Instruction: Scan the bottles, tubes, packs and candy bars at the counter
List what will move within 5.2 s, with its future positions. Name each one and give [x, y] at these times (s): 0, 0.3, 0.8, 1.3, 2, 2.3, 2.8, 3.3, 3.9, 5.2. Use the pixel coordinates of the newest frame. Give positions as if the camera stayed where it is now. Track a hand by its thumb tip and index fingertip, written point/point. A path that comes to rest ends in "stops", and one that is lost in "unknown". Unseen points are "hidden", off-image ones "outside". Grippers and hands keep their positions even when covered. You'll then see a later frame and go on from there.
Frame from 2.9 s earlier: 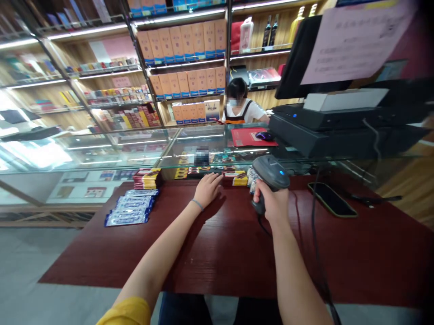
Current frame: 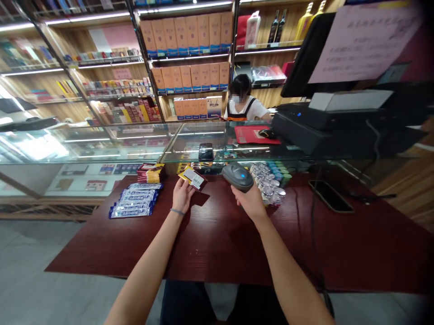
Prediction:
gray handheld barcode scanner: hidden [270, 170] [308, 169] [305, 169] [252, 175] [223, 182] [211, 187] [218, 183] [214, 194] [277, 167]
red and yellow candy pack: [193, 177] [211, 166] [246, 169] [246, 166] [238, 170] [235, 171] [235, 171] [235, 171] [235, 171] hidden
red and yellow candy pack: [151, 167] [151, 167] [151, 167] [151, 167] [151, 167] [151, 167] [152, 170] [175, 168] [189, 175] [239, 164]
left hand: [190, 179]/[188, 176] [210, 172]/[209, 169] [239, 177]/[241, 176] [242, 179]/[247, 172] [174, 174]/[177, 166] [156, 178]/[157, 166] [153, 175]/[158, 170] [165, 172]/[168, 169] [182, 181]/[182, 175] [233, 171]/[238, 167]

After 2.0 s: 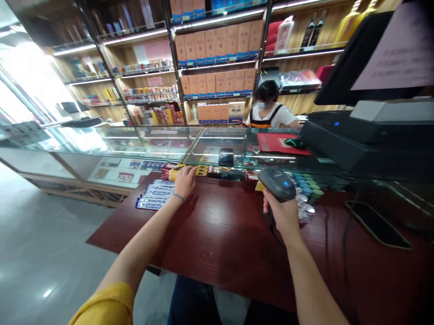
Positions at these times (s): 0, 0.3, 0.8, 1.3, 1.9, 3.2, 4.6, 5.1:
gray handheld barcode scanner: [277, 185] [244, 189] [230, 192] [238, 189] [233, 200] [307, 180] [255, 174] [227, 191]
red and yellow candy pack: [172, 167] [172, 167] [175, 169] [196, 169] [208, 177] [261, 172] hidden [261, 176]
left hand: [195, 175]/[198, 168] [177, 177]/[180, 166] [176, 174]/[180, 170] [187, 172]/[190, 170] [201, 182]/[202, 177] [254, 179]/[259, 176] [188, 173]/[185, 164] [183, 177]/[182, 171]
right hand: [263, 189]/[266, 199] [235, 198]/[241, 198] [225, 203]/[230, 193] [235, 199]/[242, 190] [234, 211]/[237, 199] [302, 192]/[306, 180] [249, 186]/[252, 172] [228, 202]/[228, 191]

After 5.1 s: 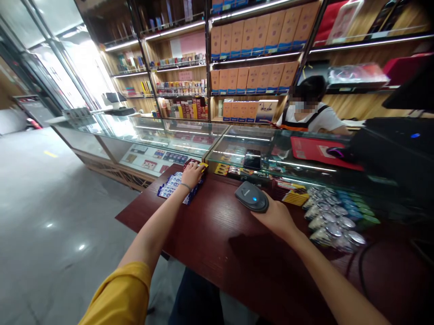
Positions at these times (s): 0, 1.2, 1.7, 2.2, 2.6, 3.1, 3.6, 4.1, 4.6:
gray handheld barcode scanner: [252, 197] [266, 189] [371, 177] outside outside [407, 177] [302, 188] [251, 194] [261, 190]
red and yellow candy pack: [197, 164] [223, 177] [257, 172] [300, 185] [303, 185] [297, 187] stops
red and yellow candy pack: hidden [198, 162] [198, 162] [198, 162] [198, 162] [198, 162] [198, 162] [198, 164] [206, 168]
left hand: [205, 173]/[205, 167] [213, 177]/[217, 173] [258, 176]/[255, 172] [298, 195]/[306, 195] [307, 198]/[311, 194] [272, 190]/[276, 183] [206, 176]/[209, 168] [200, 175]/[203, 165] [202, 170]/[203, 169]
right hand: [252, 208]/[253, 197] [267, 203]/[270, 187] [355, 190]/[355, 179] [412, 197]/[428, 200] [422, 197]/outside [372, 185]/[386, 204] unknown

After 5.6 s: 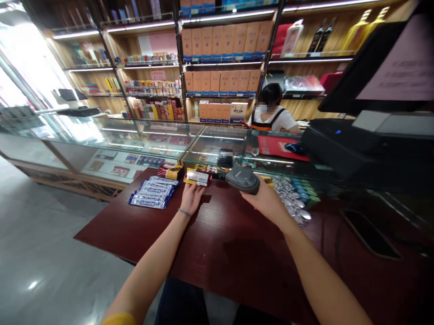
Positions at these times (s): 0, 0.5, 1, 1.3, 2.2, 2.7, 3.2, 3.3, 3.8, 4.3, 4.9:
gray handheld barcode scanner: [243, 180] [310, 163] [355, 162] [357, 162] [258, 180] [227, 186] [234, 182] [235, 182] [223, 194] [232, 185] [322, 162]
red and yellow candy pack: [198, 177] [234, 168] [268, 178] [267, 176] [263, 179] stops
red and yellow candy pack: [171, 167] [171, 167] [171, 167] [171, 167] [171, 167] [172, 167] [178, 168] [186, 171] [193, 176] [195, 177] [237, 173]
left hand: [197, 181]/[194, 178] [232, 177]/[232, 173] [271, 188]/[272, 185] [271, 189]/[275, 183] [189, 177]/[190, 171] [179, 178]/[179, 169] [175, 171]/[177, 169] [178, 173]/[180, 172] [184, 180]/[187, 174] [193, 180]/[190, 176] [232, 180]/[232, 176]
right hand: [241, 192]/[245, 180] [298, 174]/[303, 173] [333, 172]/[341, 176] [336, 172]/[346, 178] unknown

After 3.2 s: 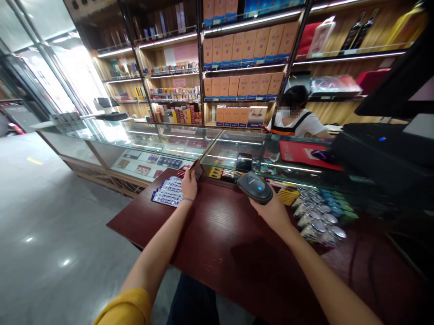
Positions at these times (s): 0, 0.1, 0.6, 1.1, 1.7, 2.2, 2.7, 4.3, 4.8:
gray handheld barcode scanner: [254, 188] [256, 187] [241, 199] [252, 190] [362, 172] [423, 175] [423, 177] [249, 192] [252, 191]
red and yellow candy pack: [197, 170] [204, 173] [211, 179] [212, 179] [252, 178] [286, 185] stops
red and yellow candy pack: hidden hidden [189, 169] [189, 169] [189, 169] [189, 169] [189, 169] [189, 171] [213, 177]
left hand: [194, 172]/[195, 170] [196, 175]/[199, 174] [202, 181]/[205, 176] [210, 183]/[208, 178] [252, 186]/[252, 181] [291, 197]/[298, 192] [293, 198]/[300, 190] [191, 177]/[196, 171] [208, 180]/[209, 176]
right hand: [249, 199]/[254, 187] [251, 198]/[256, 186] [244, 211]/[245, 198] [253, 204]/[255, 190] [342, 184]/[350, 187] [389, 186]/[397, 189] [389, 186]/[396, 192] [245, 204]/[246, 191] [250, 202]/[253, 189]

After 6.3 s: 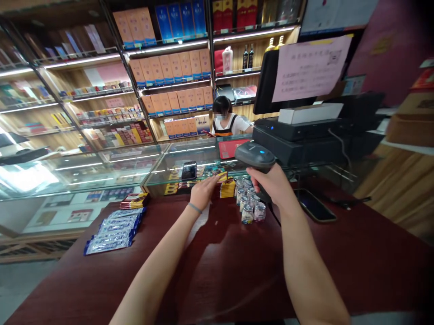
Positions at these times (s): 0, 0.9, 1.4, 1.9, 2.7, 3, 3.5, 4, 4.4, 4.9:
gray handheld barcode scanner: [256, 157] [264, 155] [221, 172] [189, 199] [189, 199] [187, 203] [187, 206] [214, 177] [257, 158] [265, 157]
red and yellow candy pack: [219, 177] [228, 181] [215, 187] [215, 187] [215, 187] [215, 187] [215, 187] hidden hidden hidden
red and yellow candy pack: [134, 197] [134, 197] [134, 197] [136, 199] [139, 194] [159, 201] [159, 201] [179, 185] [224, 181] [227, 179]
left hand: [214, 186]/[214, 179] [229, 190]/[229, 182] [168, 198]/[167, 189] [130, 208]/[135, 197] [136, 199]/[137, 196] [155, 205]/[155, 204] [156, 203]/[157, 199] [180, 190]/[177, 187] [221, 186]/[227, 184] [226, 189]/[233, 183]
right hand: [245, 169]/[252, 175] [252, 166]/[260, 171] [212, 183]/[221, 191] [186, 212]/[189, 201] [187, 212]/[190, 199] [187, 215]/[190, 200] [188, 218]/[190, 205] [212, 188]/[214, 178] [249, 169]/[255, 170] [254, 167]/[259, 169]

